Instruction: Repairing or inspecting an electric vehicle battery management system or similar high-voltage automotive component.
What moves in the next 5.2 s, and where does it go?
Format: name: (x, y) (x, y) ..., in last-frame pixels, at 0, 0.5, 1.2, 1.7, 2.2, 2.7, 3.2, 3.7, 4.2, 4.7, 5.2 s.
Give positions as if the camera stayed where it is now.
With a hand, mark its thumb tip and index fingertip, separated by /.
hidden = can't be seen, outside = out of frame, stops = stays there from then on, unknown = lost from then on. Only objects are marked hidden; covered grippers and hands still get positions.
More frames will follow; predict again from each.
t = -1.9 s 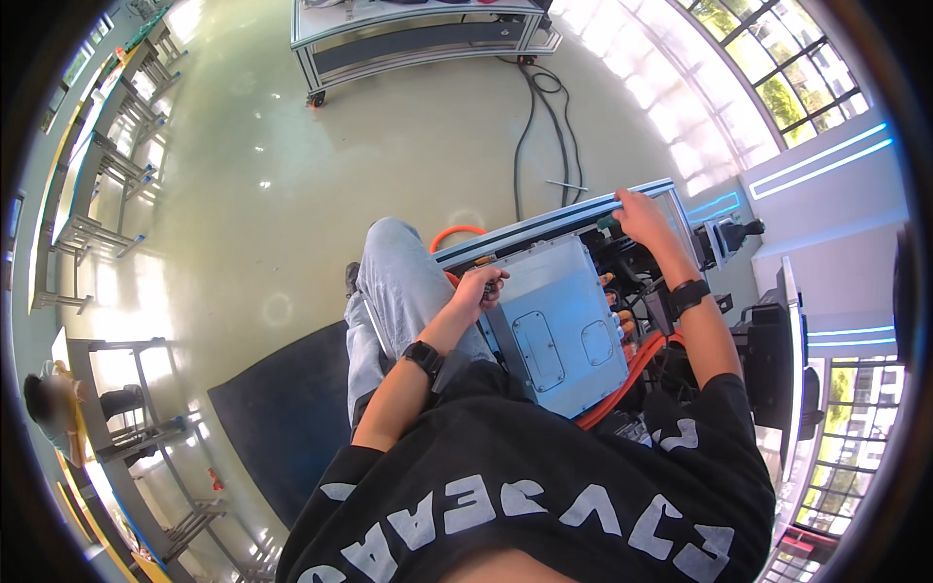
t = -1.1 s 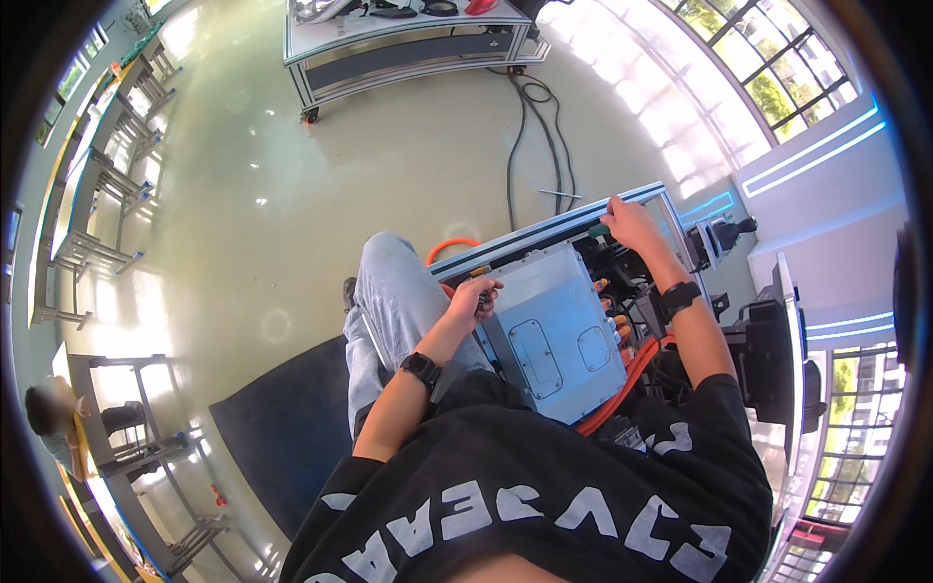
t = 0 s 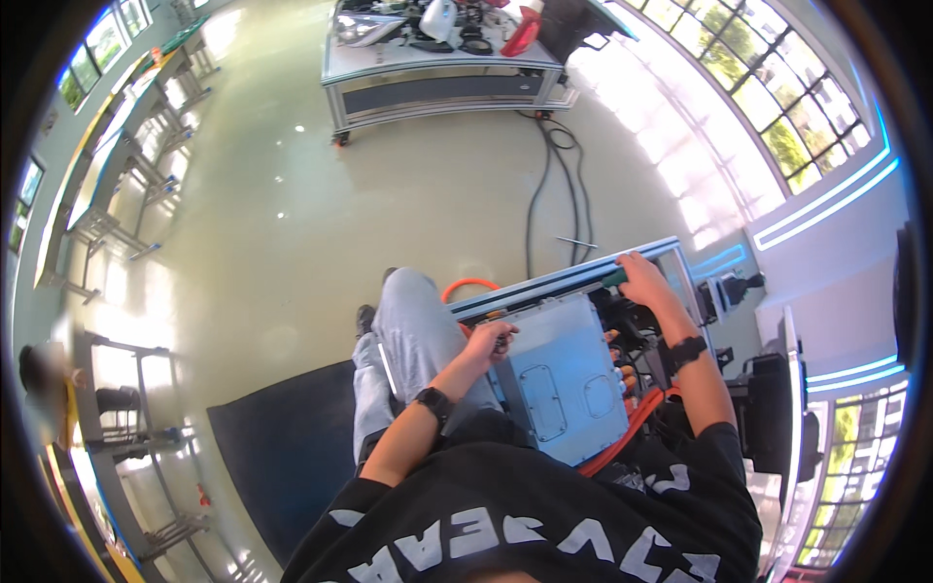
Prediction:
green-handled screwdriver: (609, 281) (610, 287) (601, 291) (600, 289) (599, 286) (598, 284) hidden hidden hidden (561, 291) (526, 360)
right hand: (617, 279)/(619, 262) (617, 271)/(621, 260) (608, 279)/(620, 277) (613, 293)/(611, 279) (610, 293)/(605, 287) (606, 285)/(606, 284) (601, 280)/(603, 281) (609, 293)/(610, 287) (603, 280)/(607, 279) (573, 292)/(570, 294) (538, 361)/(528, 364)

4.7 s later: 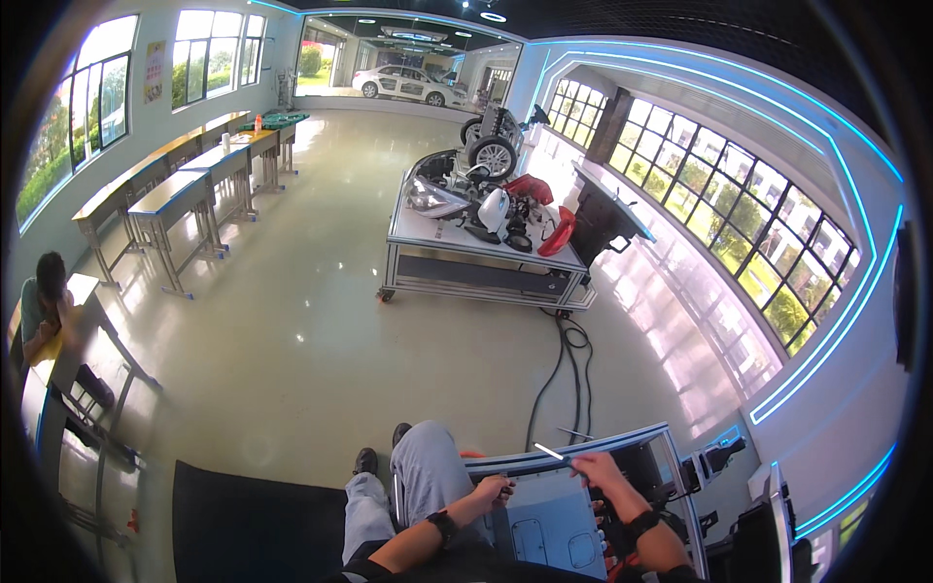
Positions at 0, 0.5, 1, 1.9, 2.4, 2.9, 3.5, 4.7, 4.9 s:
green-handled screwdriver: (567, 461) (526, 515) (533, 514) (539, 515) (543, 515) (557, 512) (555, 514) (546, 510) (544, 509)
right hand: (577, 462)/(574, 464) (537, 517)/(527, 520) (541, 517)/(534, 517) (549, 518)/(540, 518) (554, 518)/(546, 519) (567, 518)/(563, 513) (562, 518)/(560, 517) (553, 516)/(548, 515) (551, 517)/(547, 514)

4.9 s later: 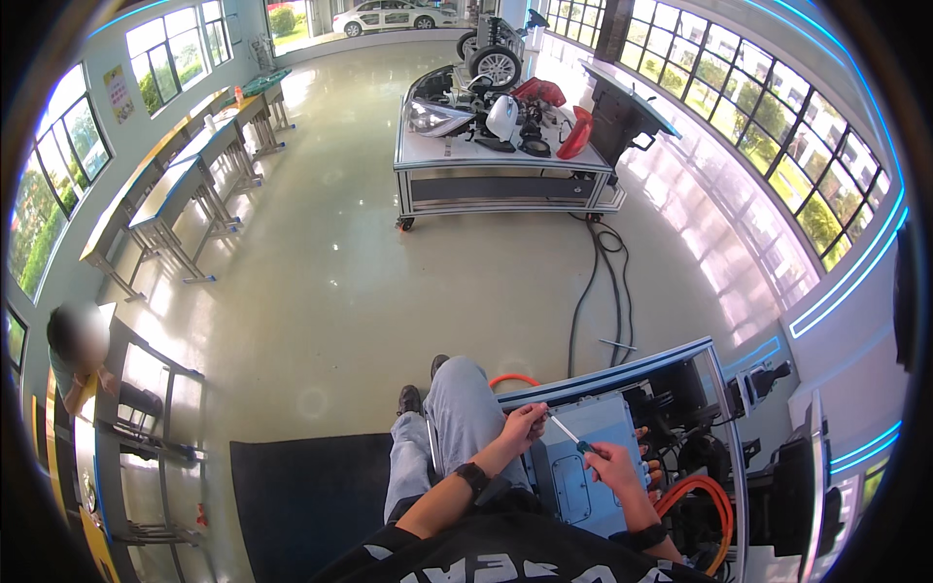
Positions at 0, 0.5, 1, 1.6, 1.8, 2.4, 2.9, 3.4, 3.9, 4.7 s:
green-handled screwdriver: (582, 446) (582, 449) (576, 444) (597, 428) (631, 422) (635, 410) (631, 403) (621, 381) stops
right hand: (588, 455)/(585, 451) (591, 455)/(585, 454) (582, 453)/(579, 449) (602, 436)/(599, 436) (637, 427)/(634, 428) (639, 413)/(641, 413) (636, 405)/(639, 406) (631, 383)/(626, 376) (625, 373)/(635, 370) (624, 375)/(634, 364)

